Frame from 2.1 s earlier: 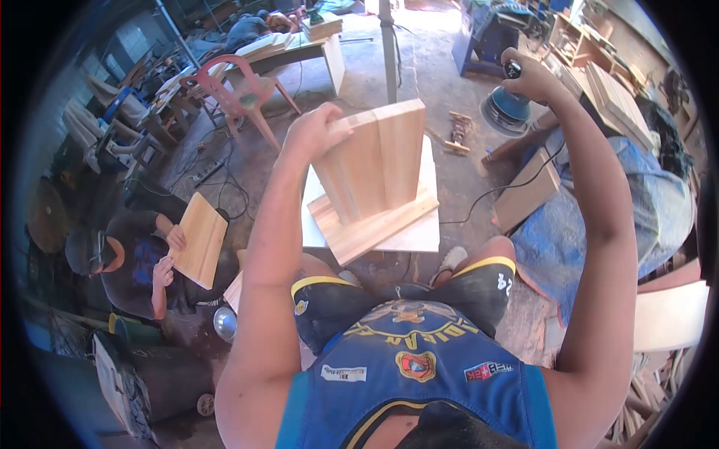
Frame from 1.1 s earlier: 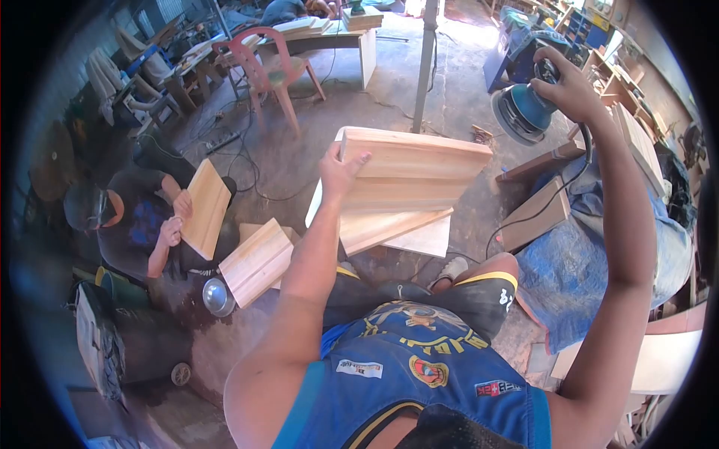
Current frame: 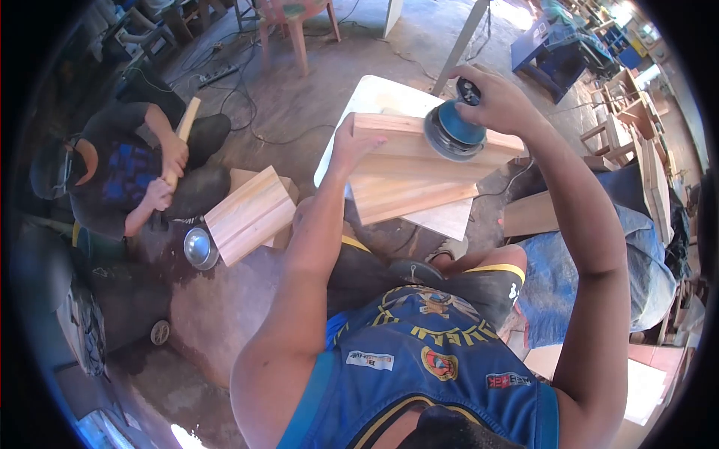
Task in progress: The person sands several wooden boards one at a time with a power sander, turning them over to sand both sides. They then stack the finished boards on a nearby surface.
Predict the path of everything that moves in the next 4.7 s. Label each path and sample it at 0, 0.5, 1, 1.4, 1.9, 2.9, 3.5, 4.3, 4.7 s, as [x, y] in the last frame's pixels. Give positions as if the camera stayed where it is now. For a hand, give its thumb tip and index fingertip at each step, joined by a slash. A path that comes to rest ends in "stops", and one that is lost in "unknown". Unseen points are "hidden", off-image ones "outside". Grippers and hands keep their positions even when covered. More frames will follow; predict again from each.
blue orbital power sander: [457, 125] [373, 112] [432, 114] [374, 111] [508, 131] [552, 151] [607, 209] [544, 114] [462, 84]
striped wooden board: [421, 152] [411, 149] [423, 153] [410, 154] [419, 152] [443, 155] [453, 155] [450, 152] [446, 150]
left hand: [387, 138]/[371, 118] [381, 130]/[371, 113] [386, 137]/[373, 118] [378, 135]/[366, 114] [353, 115]/[372, 114] [385, 112]/[374, 112] [501, 157]/[492, 125] [438, 120]/[411, 103] [424, 122]/[399, 97]
right hand: [461, 108]/[455, 77] [365, 90]/[348, 62] [432, 94]/[421, 64] [361, 89]/[349, 62] [516, 113]/[508, 86] [560, 138]/[559, 112] [620, 206]/[629, 192] [563, 89]/[549, 50] [465, 52]/[440, 12]

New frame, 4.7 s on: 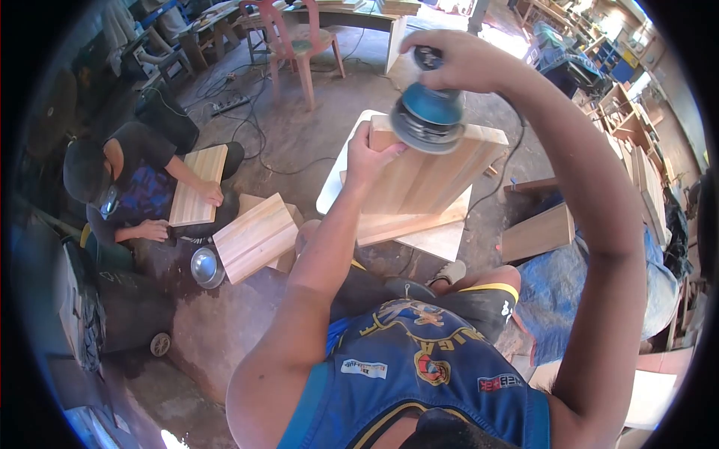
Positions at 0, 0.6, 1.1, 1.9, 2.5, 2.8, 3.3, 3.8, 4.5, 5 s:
blue orbital power sander: [429, 110] [507, 125] [568, 156] [387, 106] [566, 172] [559, 209] [513, 209] [469, 190] [451, 186] [447, 197]
striped wooden board: [427, 171] [423, 171] [436, 170] [428, 167] [439, 168] [443, 168] [443, 166] [420, 161] [358, 141] [342, 149]
left hand: [406, 147]/[386, 126] [406, 147]/[389, 129] [410, 123]/[397, 106] [400, 132]/[386, 112] [413, 129]/[403, 105] [472, 150]/[468, 125] [435, 144]/[423, 115] [394, 172]/[380, 154] [323, 167]/[312, 152] [294, 178]/[306, 172]
right hand: [428, 82]/[410, 51] [519, 103]/[502, 72] [584, 142]/[581, 114] [376, 80]/[349, 46] [577, 153]/[573, 125] [569, 203]/[572, 183] [517, 201]/[526, 177] [467, 181]/[466, 159] [451, 180]/[449, 159] [443, 185]/[445, 163]

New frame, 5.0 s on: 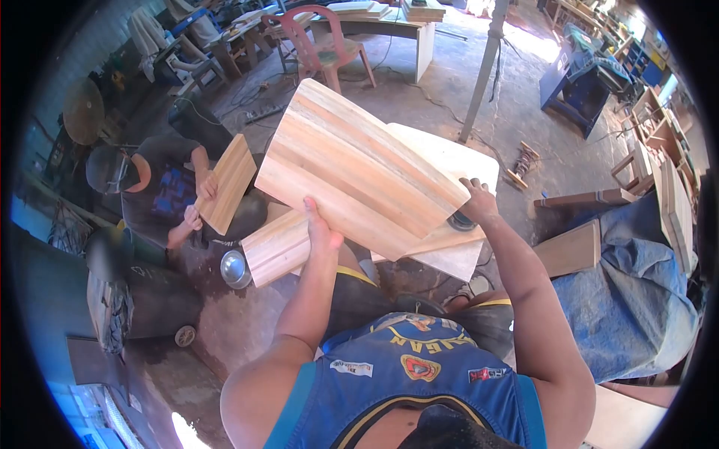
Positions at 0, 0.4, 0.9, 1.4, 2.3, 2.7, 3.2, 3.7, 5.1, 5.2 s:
blue orbital power sander: [463, 217] [464, 223] [464, 222] [458, 208] [495, 208] [486, 224] [468, 212] [495, 244] [468, 254] [464, 250]
striped wooden board: [354, 168] [364, 173] [358, 181] [346, 186] [389, 173] [596, 210] [686, 247] [689, 230] [683, 212] [683, 212]
left hand: [304, 198]/[321, 190] [307, 200]/[330, 191] [302, 204]/[330, 185] [296, 206]/[323, 175] [325, 188]/[360, 169] [493, 208]/[491, 174] [455, 213]/[477, 186] [472, 251]/[489, 218] [463, 263]/[471, 212] [462, 253]/[464, 205]
right hand: [459, 204]/[462, 181] [459, 204]/[461, 185] [460, 201]/[461, 182] [451, 197]/[452, 183] [478, 230]/[471, 202] [605, 279]/[605, 252] [686, 275]/[683, 271] [696, 258]/[688, 256] [472, 262]/[476, 219] [471, 256]/[472, 215]

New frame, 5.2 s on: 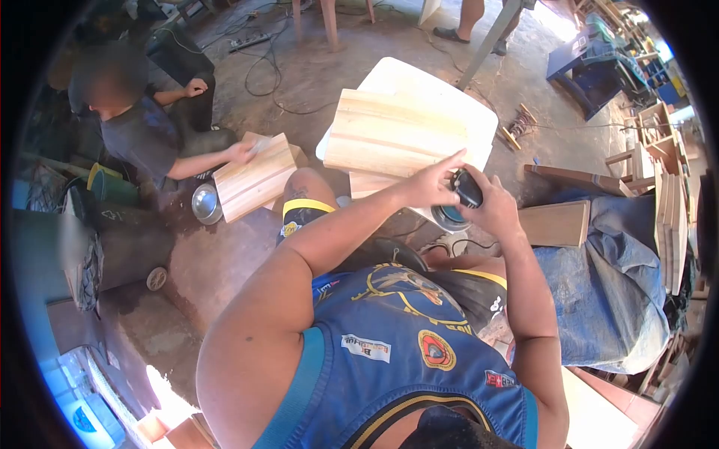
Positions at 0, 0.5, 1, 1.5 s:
blue orbital power sander: [457, 200] [450, 139] [458, 144] [452, 128]
light laminated wooden board: [399, 135] [403, 139] [407, 150] [413, 154]
left hand: [456, 204]/[463, 152] [354, 137]/[336, 130] [367, 157]/[342, 148] [374, 156]/[346, 141]
right hand: [464, 208]/[471, 164] [457, 138]/[464, 99] [462, 141]/[470, 112] [452, 122]/[454, 100]

